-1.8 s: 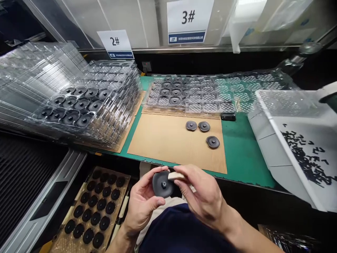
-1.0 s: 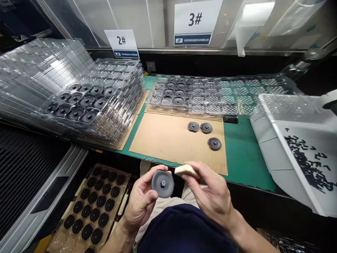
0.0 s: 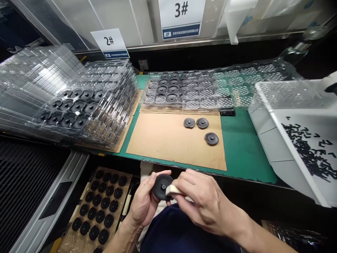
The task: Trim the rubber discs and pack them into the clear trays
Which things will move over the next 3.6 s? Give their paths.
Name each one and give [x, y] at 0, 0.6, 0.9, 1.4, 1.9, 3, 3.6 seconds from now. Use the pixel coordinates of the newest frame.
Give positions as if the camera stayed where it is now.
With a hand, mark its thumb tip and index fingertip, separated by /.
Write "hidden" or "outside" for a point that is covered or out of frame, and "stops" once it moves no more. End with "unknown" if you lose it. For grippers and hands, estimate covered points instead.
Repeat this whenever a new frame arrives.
black rubber disc: [163, 187] [164, 182] [166, 189] [166, 194] [157, 171] [153, 171] [159, 181]
cream trimming tool: [173, 190] [179, 184] [167, 181] [160, 191] [165, 175] [158, 182] [173, 157]
left hand: [157, 172]/[170, 172] [157, 171]/[171, 169] [158, 170]/[173, 175] [161, 169]/[174, 177] [153, 180]/[150, 161] [150, 186]/[142, 161] [145, 185]/[154, 159]
right hand: [178, 187]/[178, 193] [183, 184]/[179, 188] [174, 188]/[172, 185] [168, 188]/[164, 185] [169, 176]/[173, 186] [160, 183]/[165, 194] [175, 161]/[173, 162]

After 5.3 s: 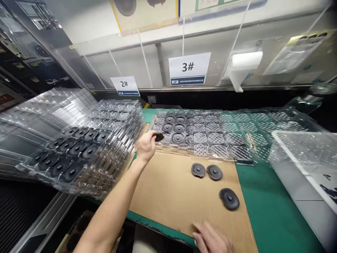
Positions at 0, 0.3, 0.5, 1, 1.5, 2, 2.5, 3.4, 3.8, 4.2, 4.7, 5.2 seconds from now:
black rubber disc: [158, 136] [167, 136] stops
black rubber disc: [198, 170] [198, 170] [198, 170] [198, 170] [185, 195] [166, 249] outside outside outside outside outside outside
left hand: [155, 138]/[159, 135] [165, 134]/[169, 132] [167, 149]/[171, 143] [181, 212]/[184, 206] [173, 223]/[176, 214] outside outside outside outside outside outside outside

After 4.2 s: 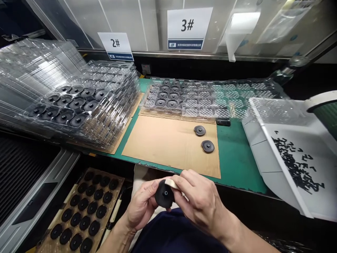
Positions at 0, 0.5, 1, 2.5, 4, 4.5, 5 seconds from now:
black rubber disc: [165, 193] [164, 191] [164, 189] [158, 181] [152, 178] [153, 181] [156, 186]
cream trimming tool: [172, 183] [167, 184] [169, 181] [165, 174] [164, 176] [163, 184] [164, 180]
left hand: [158, 179]/[170, 176] [158, 174]/[172, 178] [157, 174]/[170, 179] [152, 177]/[158, 166] [143, 183]/[146, 164] [144, 174]/[152, 166] [149, 177]/[159, 172]
right hand: [177, 188]/[173, 190] [174, 189]/[168, 186] [174, 184]/[171, 185] [169, 178]/[172, 186] [165, 186]/[172, 196] [167, 187]/[172, 195] [166, 185]/[171, 191]

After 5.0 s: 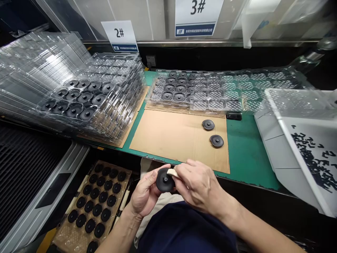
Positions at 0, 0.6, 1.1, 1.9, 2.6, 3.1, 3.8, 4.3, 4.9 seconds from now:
black rubber disc: [165, 179] [164, 173] [159, 170] [169, 168] [155, 92] [156, 93] [153, 94] [157, 96] [157, 96]
cream trimming tool: [173, 173] [171, 168] [174, 165] [181, 164] [187, 150] [195, 153] [205, 159] [205, 158] [219, 142]
left hand: [158, 170]/[167, 166] [157, 171]/[162, 163] [155, 180]/[151, 158] [170, 163]/[169, 155] [152, 88]/[155, 86] [150, 97]/[151, 92] [151, 90]/[148, 89] [158, 100]/[158, 98] [173, 136]/[176, 135]
right hand: [176, 178]/[181, 184] [172, 177]/[175, 182] [177, 168]/[182, 177] [179, 152]/[181, 162] [187, 149]/[184, 151] [195, 151]/[192, 155] [206, 154]/[203, 156] [206, 153]/[203, 156] [221, 140]/[223, 137]

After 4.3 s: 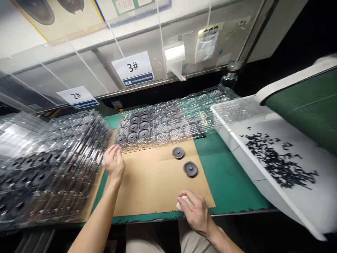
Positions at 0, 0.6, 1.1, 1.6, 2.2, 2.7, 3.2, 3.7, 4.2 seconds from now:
black rubber disc: [191, 169] [191, 169] [183, 201] outside outside outside outside outside outside
cream trimming tool: [181, 203] [193, 172] [191, 221] outside outside outside outside outside outside
left hand: [120, 150]/[121, 146] [143, 185]/[148, 181] [144, 207]/[148, 200] outside outside outside outside outside outside
right hand: [180, 197]/[179, 200] [192, 170]/[196, 164] [180, 207]/[189, 207] outside outside unknown

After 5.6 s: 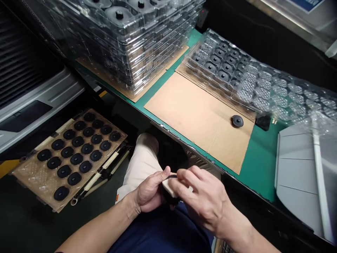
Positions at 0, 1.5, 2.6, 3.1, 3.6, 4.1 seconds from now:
black rubber disc: [171, 191] [176, 164] [179, 170] [178, 171] [176, 186] [172, 165]
cream trimming tool: [171, 186] [187, 176] [189, 181] [189, 180] [183, 176] [207, 172]
left hand: [170, 165]/[182, 178] [175, 173]/[173, 150] [173, 168]/[176, 152] [173, 166]/[177, 155] [175, 167]/[183, 176] [165, 154]/[174, 149]
right hand: [182, 190]/[172, 182] [187, 174]/[196, 186] [196, 184]/[200, 192] [195, 184]/[197, 192] [187, 185]/[189, 188] [207, 173]/[201, 168]

